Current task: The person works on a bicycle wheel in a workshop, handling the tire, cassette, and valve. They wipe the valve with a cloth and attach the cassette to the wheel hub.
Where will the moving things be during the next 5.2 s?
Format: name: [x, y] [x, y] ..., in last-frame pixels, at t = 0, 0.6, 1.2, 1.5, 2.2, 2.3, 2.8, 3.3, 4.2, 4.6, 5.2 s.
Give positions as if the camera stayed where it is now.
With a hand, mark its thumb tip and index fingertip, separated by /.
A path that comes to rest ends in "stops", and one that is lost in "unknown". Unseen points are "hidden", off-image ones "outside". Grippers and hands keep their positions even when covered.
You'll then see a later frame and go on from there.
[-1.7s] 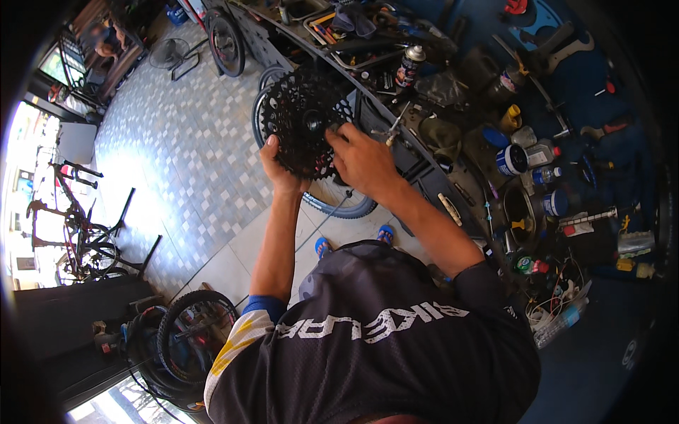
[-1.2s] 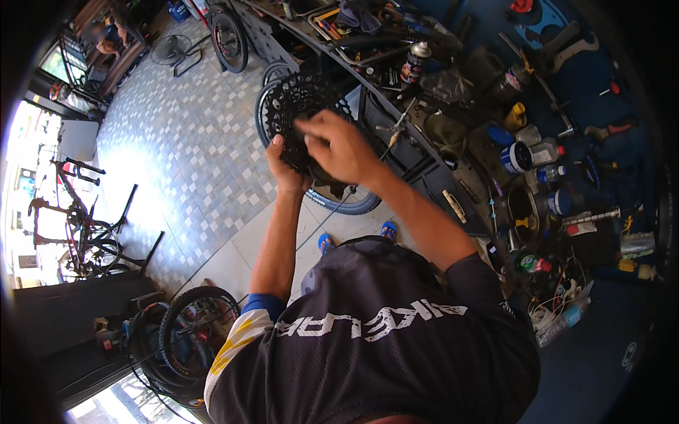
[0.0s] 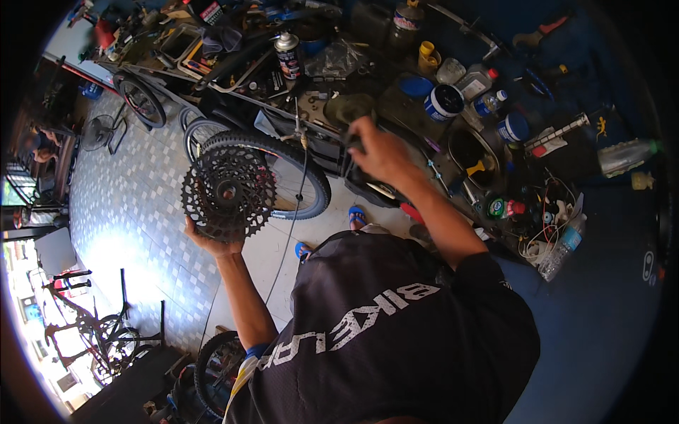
black bicycle cassette: [228, 193] [294, 170] [371, 179] [384, 233] [393, 271] [392, 269] [396, 257] [380, 286] [401, 368] [408, 347] [365, 263]
Maxxis-tired bicycle wheel with red hub: [267, 176] [267, 176] [267, 176] [261, 172] [249, 197] [248, 202] [220, 254] [231, 276] [307, 272] [321, 267] [320, 264]
left hand: [184, 217]/[203, 181] [240, 195]/[268, 162] [253, 167]/[249, 164] [245, 152]/[245, 129] [226, 196]/[232, 173] [222, 208]/[226, 186] [189, 264]/[176, 249] [182, 299]/[170, 284] [219, 323]/[231, 312] [237, 321]/[248, 311] [235, 323]/[243, 316]
right hand: [354, 150]/[356, 129] [374, 156]/[369, 141] [363, 187]/[357, 172] [379, 227]/[380, 219] [391, 298]/[389, 293] [395, 289]/[391, 283] [415, 258]/[404, 246] [398, 298]/[387, 280] [409, 382]/[404, 363] [417, 364]/[406, 343] [381, 259]/[367, 250]

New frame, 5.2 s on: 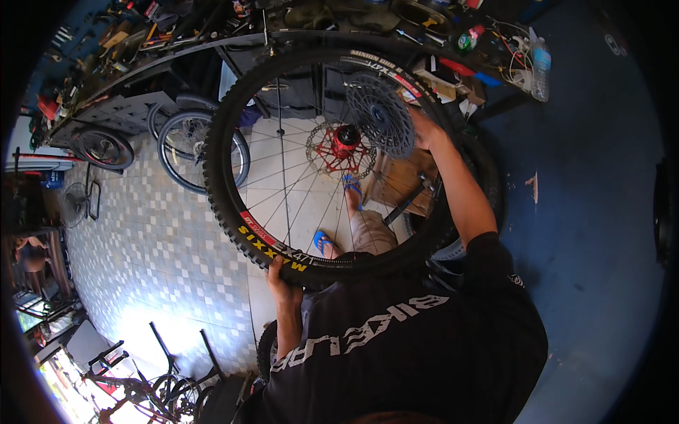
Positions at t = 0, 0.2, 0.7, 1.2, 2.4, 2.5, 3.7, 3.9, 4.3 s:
black bicycle cassette: [380, 114] [357, 125] [343, 143] stops
small metal lockring socket tool: hidden hidden hidden hidden [210, 43] [214, 41] [338, 134] [361, 107] [347, 106]
left hand: [277, 258]/[283, 249] [277, 258]/[283, 249] [280, 256]/[282, 249] [279, 257]/[282, 249] [219, 44]/[210, 45] [222, 43]/[213, 44] [321, 140]/[329, 143] [307, 176]/[291, 167] [319, 195]/[295, 166]
right hand: [392, 97]/[375, 106] [347, 115]/[357, 106] [346, 149]/[353, 118] [352, 154]/[333, 125] [402, 112]/[405, 94] [404, 112]/[407, 95] [342, 137]/[340, 122] [358, 114]/[358, 100] [348, 115]/[342, 102]

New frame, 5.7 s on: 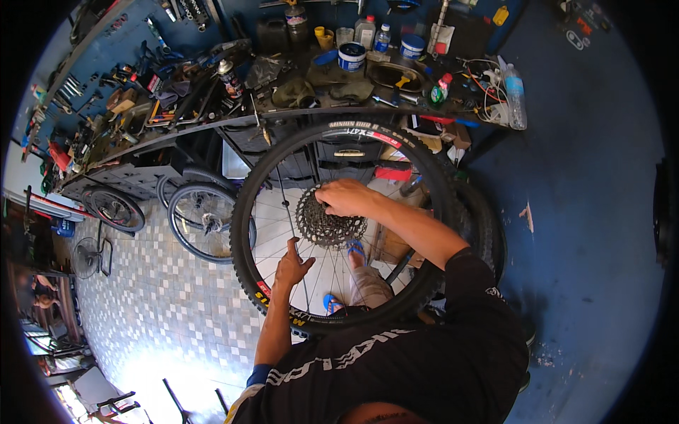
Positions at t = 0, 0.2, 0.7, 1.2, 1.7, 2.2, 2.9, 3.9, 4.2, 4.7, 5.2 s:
black bicycle cassette: [331, 215] [331, 215] [331, 216] [332, 217] [332, 215] [331, 214] [332, 214] [335, 212] [335, 212] [297, 235] [218, 281]
Maxxis-tired bicycle wheel with red hub: [342, 223] [343, 222] [341, 223] [340, 225] [340, 222] [341, 221] [340, 222] [342, 224] [341, 221] [303, 241] [232, 287]
small metal lockring socket tool: [325, 202] [324, 201] [326, 202] [324, 199] [323, 201] [325, 198] [325, 201] [327, 198] [328, 194] [290, 221] [204, 275]
left hand: [313, 260]/[296, 239] [314, 260]/[296, 239] [314, 260]/[296, 238] [315, 260]/[297, 238] [315, 259]/[297, 238] [315, 259]/[298, 238] [315, 259]/[298, 238] [316, 248]/[303, 238] [320, 247]/[306, 242] [287, 279]/[274, 274] [235, 315]/[227, 322]
right hand: [330, 212]/[326, 200] [327, 210]/[324, 198] [330, 210]/[324, 198] [329, 206]/[320, 198] [329, 207]/[318, 200] [329, 206]/[320, 197] [331, 207]/[324, 200] [385, 201]/[388, 190] [386, 205]/[392, 202] [350, 218]/[356, 211] [242, 240]/[244, 233]

